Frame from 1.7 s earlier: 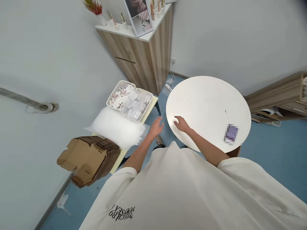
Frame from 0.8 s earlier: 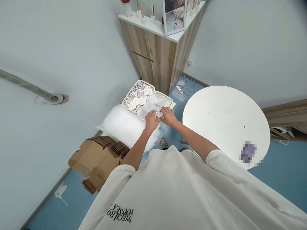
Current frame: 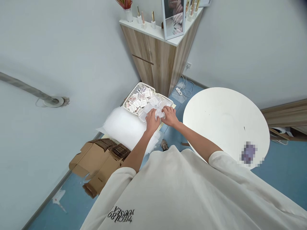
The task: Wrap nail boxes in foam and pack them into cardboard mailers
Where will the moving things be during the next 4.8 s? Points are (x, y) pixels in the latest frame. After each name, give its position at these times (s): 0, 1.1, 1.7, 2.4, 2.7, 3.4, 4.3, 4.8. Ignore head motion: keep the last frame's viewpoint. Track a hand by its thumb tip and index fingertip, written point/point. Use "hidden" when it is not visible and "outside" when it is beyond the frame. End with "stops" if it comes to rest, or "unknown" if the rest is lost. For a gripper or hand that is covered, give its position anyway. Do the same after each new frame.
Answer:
clear plastic nail box: (160, 113) (218, 141) (220, 143) (221, 144) (219, 142) (221, 142) stops
left hand: (158, 117)/(157, 110) (221, 145)/(220, 139) (219, 147)/(218, 141) (221, 146)/(221, 139) (219, 146)/(216, 138) (219, 144)/(218, 138) (219, 138)/(218, 136) (221, 137)/(221, 137)
right hand: (162, 118)/(162, 112) (220, 147)/(220, 142) (223, 150)/(221, 144) (221, 149)/(221, 145) (220, 147)/(222, 139) (225, 147)/(224, 143) (229, 142)/(224, 142) (227, 144)/(224, 145)

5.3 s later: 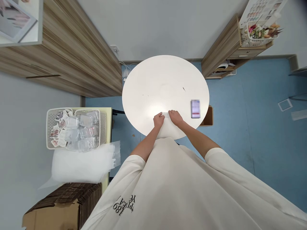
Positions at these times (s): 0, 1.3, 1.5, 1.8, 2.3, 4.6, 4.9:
card of press-on nails: hidden hidden hidden hidden hidden (75, 106) (125, 108)
left hand: (164, 116)/(163, 113) (162, 120)/(161, 114) (158, 118)/(157, 112) (150, 120)/(149, 114) (113, 127)/(113, 120) (80, 113)/(66, 103) (121, 111)/(121, 100)
right hand: (171, 116)/(168, 115) (170, 118)/(169, 115) (173, 115)/(171, 112) (166, 113)/(163, 111) (126, 119)/(123, 118) (73, 107)/(82, 109) (124, 106)/(130, 109)

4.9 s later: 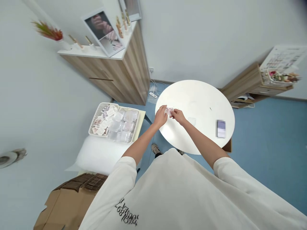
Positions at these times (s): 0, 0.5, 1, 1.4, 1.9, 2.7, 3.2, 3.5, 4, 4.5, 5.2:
clear plastic nail box: (191, 122) (191, 122) (191, 122) (192, 125) (193, 124) (193, 123) (193, 124) (191, 125) (191, 125) (191, 125) (177, 120)
card of press-on nails: (169, 112) (195, 124) (196, 129) (192, 128) (192, 128) (192, 128) (192, 125) (191, 126) (191, 125) (191, 125) hidden
left hand: (166, 113)/(168, 105) (191, 125)/(192, 121) (189, 131)/(188, 126) (189, 132)/(188, 127) (188, 127)/(188, 123) (190, 122)/(188, 117) (189, 126)/(190, 120) (188, 130)/(188, 124) (188, 136)/(191, 127) (187, 137)/(190, 128) (173, 132)/(177, 123)
right hand: (169, 110)/(172, 114) (198, 125)/(199, 123) (198, 128)/(198, 127) (196, 128)/(195, 127) (199, 126)/(197, 124) (199, 120)/(197, 119) (196, 127)/(197, 122) (195, 130)/(195, 125) (195, 136)/(193, 128) (195, 137)/(193, 128) (182, 132)/(179, 124)

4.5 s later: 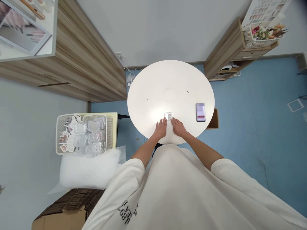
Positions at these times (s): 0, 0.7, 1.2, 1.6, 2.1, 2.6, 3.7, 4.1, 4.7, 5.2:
clear plastic nail box: (168, 116) (153, 114) (149, 115) stops
card of press-on nails: (168, 116) hidden hidden (150, 114) stops
white foam sheet: (89, 169) (89, 169) (89, 169) (89, 169) (89, 169) (89, 169) (86, 167) (85, 170) (128, 150) (161, 127)
left hand: (165, 131)/(168, 120) (150, 128)/(152, 117) (145, 128)/(148, 117) (147, 132)/(148, 120) (150, 150)/(146, 140) (128, 168)/(122, 159) (109, 179)/(105, 170) (112, 175)/(108, 167) (144, 151)/(141, 143) (165, 134)/(162, 126)
right hand: (174, 128)/(170, 119) (159, 127)/(156, 118) (153, 126)/(152, 117) (158, 129)/(156, 122) (158, 144)/(155, 138) (136, 159)/(133, 152) (107, 170)/(106, 164) (112, 167)/(110, 164) (151, 139)/(149, 137) (178, 120)/(176, 116)

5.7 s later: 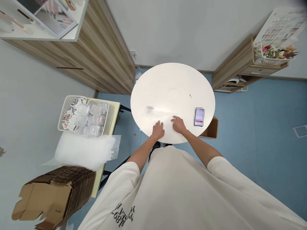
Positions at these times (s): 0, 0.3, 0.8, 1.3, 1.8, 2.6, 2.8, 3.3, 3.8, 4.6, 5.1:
clear plastic nail box: (150, 110) (150, 110) (150, 110) (150, 110) (150, 110) (152, 111) (159, 111) (169, 112) stops
card of press-on nails: (150, 110) (150, 110) (150, 110) (150, 110) (150, 110) (153, 111) (159, 111) (164, 111) (169, 111) (170, 111) hidden
white foam sheet: (161, 121) (162, 121) (167, 113) (170, 109) stops
left hand: (163, 130)/(163, 123) (164, 129)/(164, 122) (165, 127)/(166, 121) (166, 128)/(168, 122) (163, 124)/(165, 118) (149, 114)/(152, 111) (156, 115)/(159, 111) (167, 115)/(170, 111) (167, 115)/(170, 110) (164, 116)/(166, 115) (166, 118)/(171, 116)
right hand: (175, 124)/(172, 121) (172, 126)/(169, 121) (178, 124)/(179, 118) (174, 124)/(174, 119) (174, 124)/(174, 119) (170, 124)/(170, 120) (172, 125)/(171, 120) (174, 127)/(172, 123) (174, 124)/(172, 123) (173, 119)/(174, 118) (176, 113)/(176, 114)

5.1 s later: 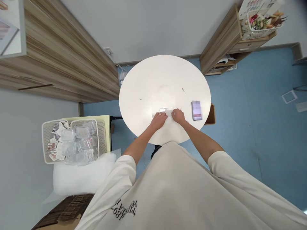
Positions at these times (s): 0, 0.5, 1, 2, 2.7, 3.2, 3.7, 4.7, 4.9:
white foam sheet: (165, 107) (167, 109) (166, 112) (164, 114) (167, 116) (167, 117) (167, 114) (159, 116) (160, 117)
left hand: (163, 120)/(167, 117) (162, 117)/(166, 110) (163, 122)/(165, 117) (163, 121)/(164, 120) (164, 124)/(163, 115) (166, 123)/(165, 114) (165, 122)/(166, 112) (153, 123)/(149, 122) (153, 123)/(151, 124)
right hand: (172, 113)/(172, 113) (173, 112)/(174, 108) (169, 123)/(165, 118) (167, 120)/(165, 119) (173, 117)/(175, 112) (173, 117)/(175, 116) (172, 119)/(174, 115) (165, 123)/(163, 117) (165, 123)/(163, 118)

